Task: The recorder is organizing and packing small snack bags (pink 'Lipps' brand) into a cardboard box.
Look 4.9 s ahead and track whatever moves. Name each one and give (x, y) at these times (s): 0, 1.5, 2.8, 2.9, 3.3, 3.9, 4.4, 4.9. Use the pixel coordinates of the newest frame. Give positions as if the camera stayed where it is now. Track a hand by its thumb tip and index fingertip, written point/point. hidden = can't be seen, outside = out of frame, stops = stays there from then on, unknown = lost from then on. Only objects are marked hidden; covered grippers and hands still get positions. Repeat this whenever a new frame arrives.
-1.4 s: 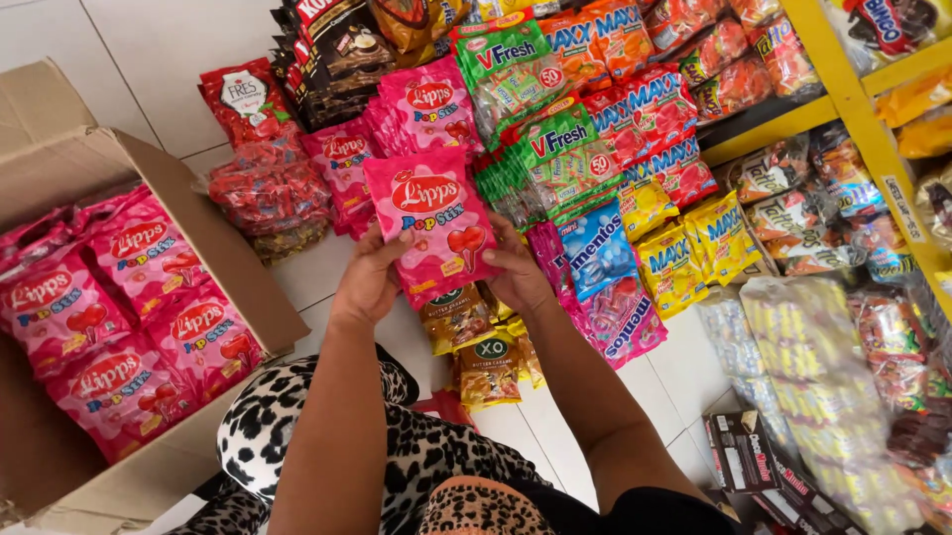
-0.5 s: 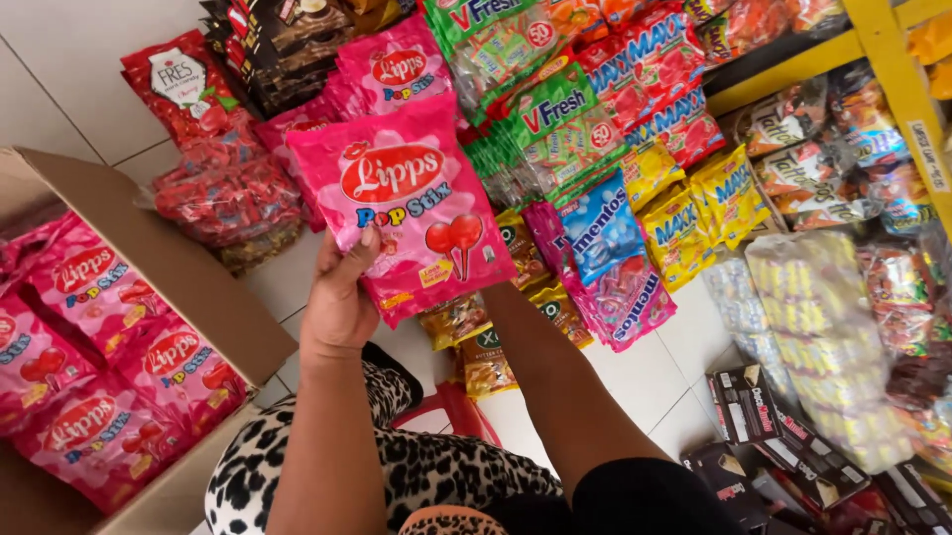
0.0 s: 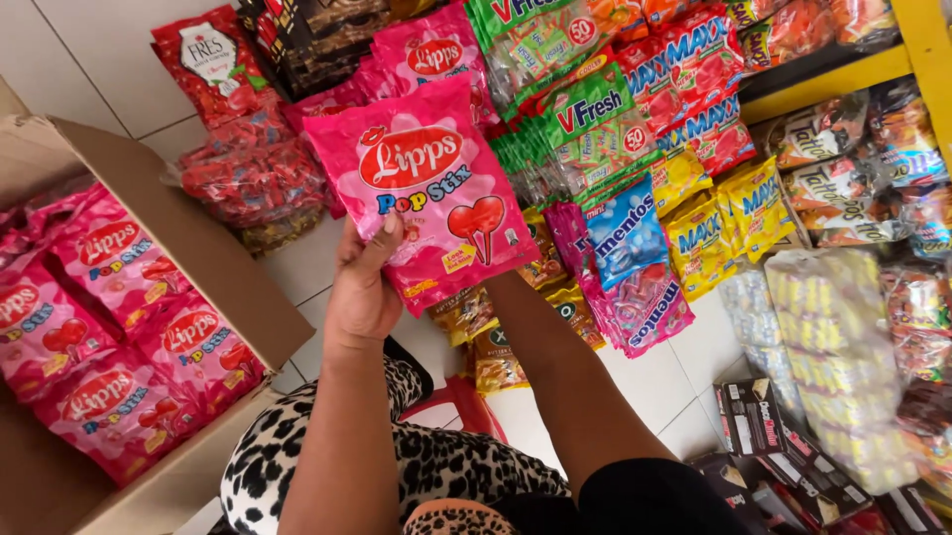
pink Lipps Pop Stix bag: (422, 193) (255, 346) (244, 345) (240, 355) (209, 328) (208, 348) (214, 341) (212, 355)
left hand: (392, 220)/(386, 187) (211, 416)/(191, 358) (284, 376)/(270, 324) (290, 366)/(283, 323) (165, 379)/(166, 375) (225, 380)/(191, 368) (221, 379)/(173, 367) (190, 347)/(134, 320)
right hand: (470, 219)/(457, 202) (514, 293)/(507, 255) (281, 354)/(294, 284) (266, 360)/(287, 285) (271, 350)/(268, 281) (260, 373)/(258, 362) (270, 384)/(270, 382) (248, 358)/(246, 357)

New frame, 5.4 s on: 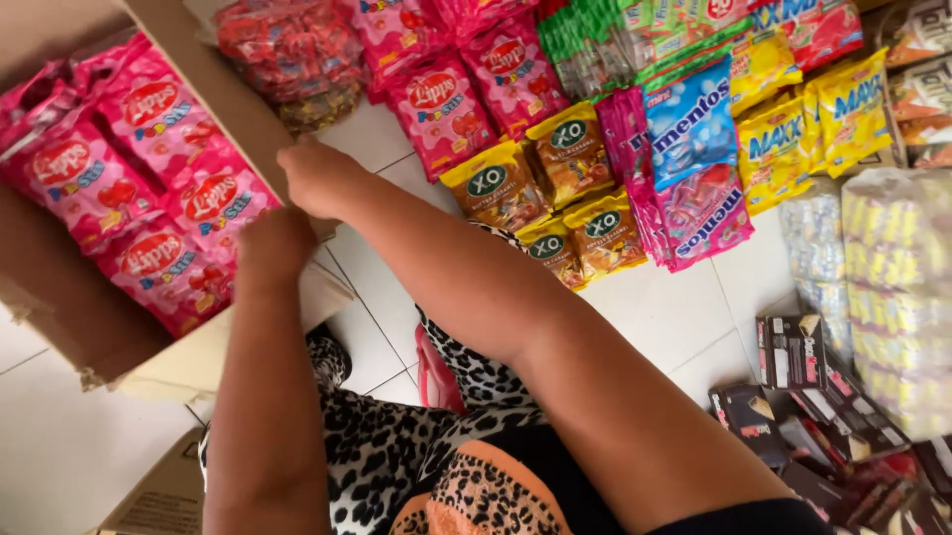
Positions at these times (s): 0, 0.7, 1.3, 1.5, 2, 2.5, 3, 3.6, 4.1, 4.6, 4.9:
pink Lipps Pop Stix bag: (443, 114) (443, 114) (457, 82) (465, 84) (450, 27) (402, 16) outside (299, 48) (300, 73) (242, 50) (184, 66)
pink Lipps Pop Stix bag: hidden hidden hidden hidden hidden hidden (456, 98) (486, 103) (474, 27) hidden hidden
left hand: (303, 224)/(298, 226) (423, 123)/(426, 110) (439, 110)/(436, 99) (437, 106)/(416, 91) (420, 61)/(414, 17) (391, 74)/(375, 33) (314, 56)/(289, 10) (287, 83)/(265, 36) (256, 78)/(272, 33) (257, 111)/(214, 61) (181, 131)/(146, 87)
right hand: (295, 168)/(286, 160) (463, 121)/(465, 108) (487, 118)/(500, 107) (498, 98)/(507, 92) (540, 89)/(532, 37) (481, 117)/(487, 106) (479, 124)/(498, 106) (524, 132)/(535, 84) (526, 99)/outside (346, 75)/outside (291, 21)/(291, 11)

